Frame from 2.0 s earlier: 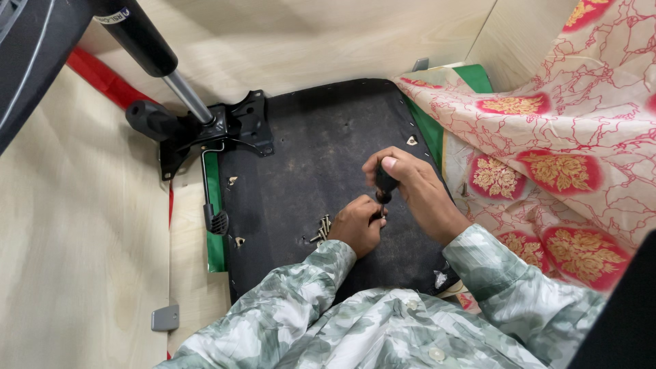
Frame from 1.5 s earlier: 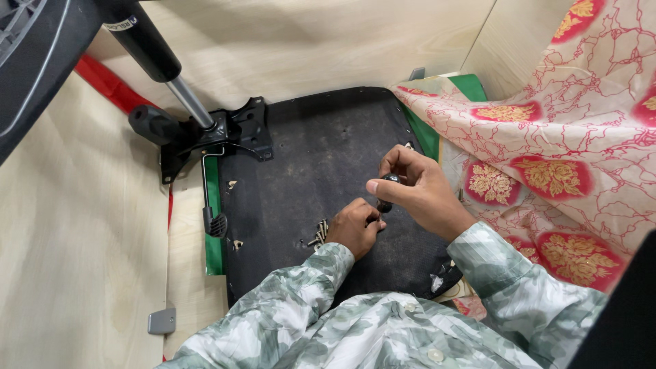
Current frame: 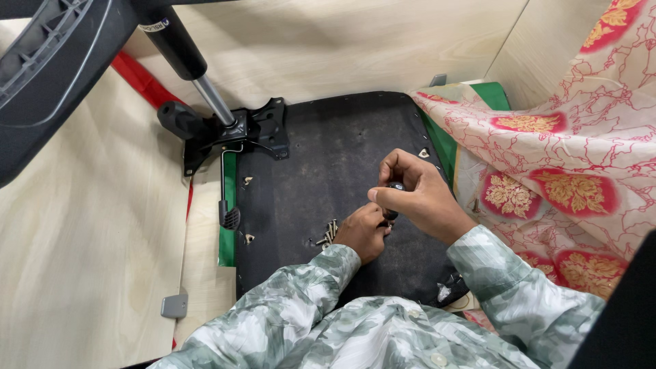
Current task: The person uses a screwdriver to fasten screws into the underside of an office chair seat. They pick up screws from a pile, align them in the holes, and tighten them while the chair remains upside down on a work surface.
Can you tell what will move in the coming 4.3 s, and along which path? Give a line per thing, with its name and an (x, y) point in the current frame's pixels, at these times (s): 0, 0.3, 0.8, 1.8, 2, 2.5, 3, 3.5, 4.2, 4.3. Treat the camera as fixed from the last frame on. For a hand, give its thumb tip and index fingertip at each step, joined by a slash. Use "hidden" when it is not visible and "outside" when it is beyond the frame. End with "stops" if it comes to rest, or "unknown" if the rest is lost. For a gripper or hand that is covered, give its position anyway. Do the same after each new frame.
black-handled screwdriver: (392, 201) (393, 201) (394, 191) (400, 196) (397, 189) (389, 201) (394, 199) (404, 195) (398, 202) (400, 203)
right hand: (375, 194)/(384, 183) (382, 178)/(373, 191) (401, 164)/(383, 178) (384, 177)/(385, 195) (409, 158)/(387, 175) (385, 181)/(383, 184) (380, 196)/(374, 172) (391, 170)/(390, 193) (389, 188)/(386, 180) (391, 190)/(378, 179)

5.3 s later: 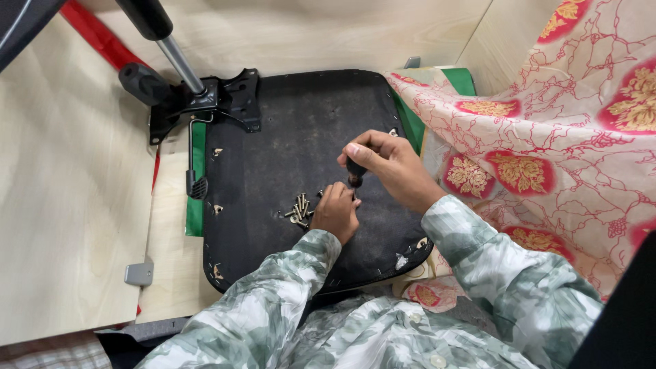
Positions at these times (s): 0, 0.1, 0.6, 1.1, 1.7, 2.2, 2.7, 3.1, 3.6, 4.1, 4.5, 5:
black-handled screwdriver: (356, 172) (356, 171) (361, 172) (357, 172) (367, 171) (355, 161) (363, 175) (370, 167) (374, 168) (361, 171) (361, 168) (356, 168)
right hand: (353, 150)/(347, 158) (348, 157)/(352, 159) (351, 149)/(350, 164) (364, 147)/(349, 160) (356, 155)/(356, 156) (361, 139)/(345, 147) (356, 162)/(348, 154) (367, 135)/(359, 156) (380, 144)/(372, 152) (352, 146)/(346, 162) (372, 142)/(350, 154) (346, 150)/(355, 150)

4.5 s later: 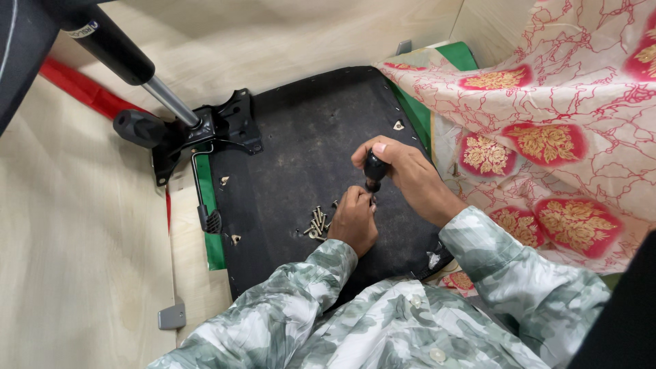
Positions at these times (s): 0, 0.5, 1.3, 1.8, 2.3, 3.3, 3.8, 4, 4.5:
right hand: (380, 146)/(360, 162) (354, 159)/(364, 156) (378, 152)/(362, 166) (348, 168)/(354, 169) (378, 140)/(360, 154) (365, 147)/(362, 173) (368, 146)/(360, 162) (373, 143)/(365, 161) (382, 141)/(373, 161)

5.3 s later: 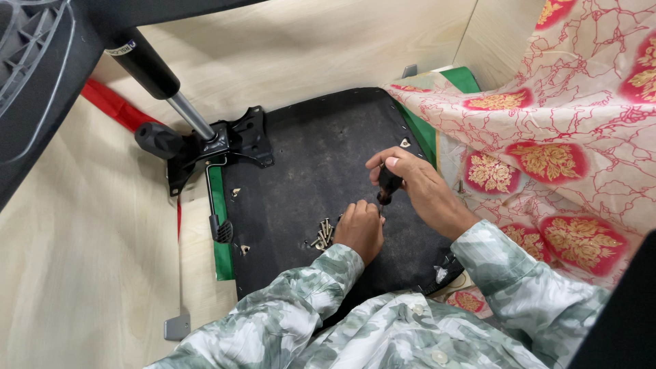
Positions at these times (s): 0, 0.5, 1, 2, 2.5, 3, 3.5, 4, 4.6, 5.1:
black-handled screwdriver: (387, 187) (381, 192) (382, 188) (416, 167) (416, 185) (385, 201) stops
right hand: (390, 159)/(372, 173) (360, 181)/(375, 180) (372, 159)/(371, 178) (418, 140)/(421, 148) (451, 163)/(444, 164) (420, 186)/(414, 199) stops

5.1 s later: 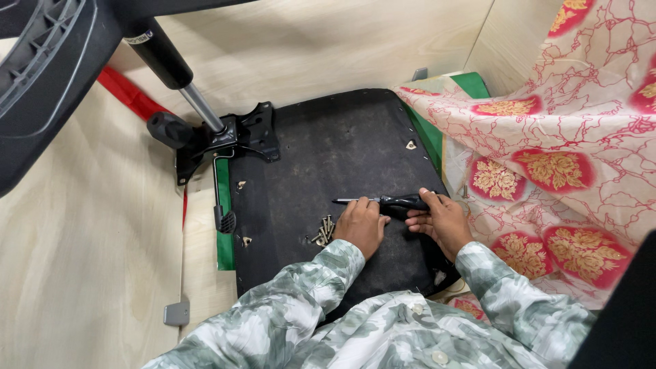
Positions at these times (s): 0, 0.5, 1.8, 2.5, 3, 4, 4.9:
black-handled screwdriver: (390, 201) (388, 201) (390, 201) (389, 202) (389, 202) (393, 213) (404, 206)
right hand: (424, 190)/(418, 202) (425, 191)/(419, 202) (424, 191)/(419, 202) (425, 191)/(419, 202) (424, 192)/(418, 203) (416, 233)/(429, 219) (416, 231)/(431, 216)

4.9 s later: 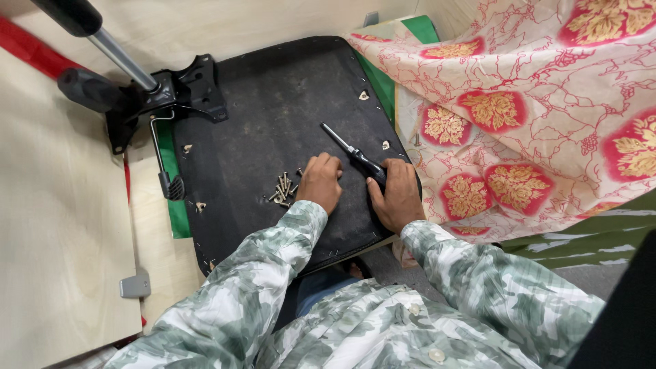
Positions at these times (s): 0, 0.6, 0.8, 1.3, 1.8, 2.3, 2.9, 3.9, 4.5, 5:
black-handled screwdriver: (358, 157) (357, 156) (356, 156) (355, 154) (355, 153) (345, 151) stops
right hand: (370, 180)/(384, 164) (370, 180)/(383, 163) (370, 180)/(383, 165) (369, 179)/(383, 165) (370, 179)/(383, 164) (366, 170)/(376, 154) stops

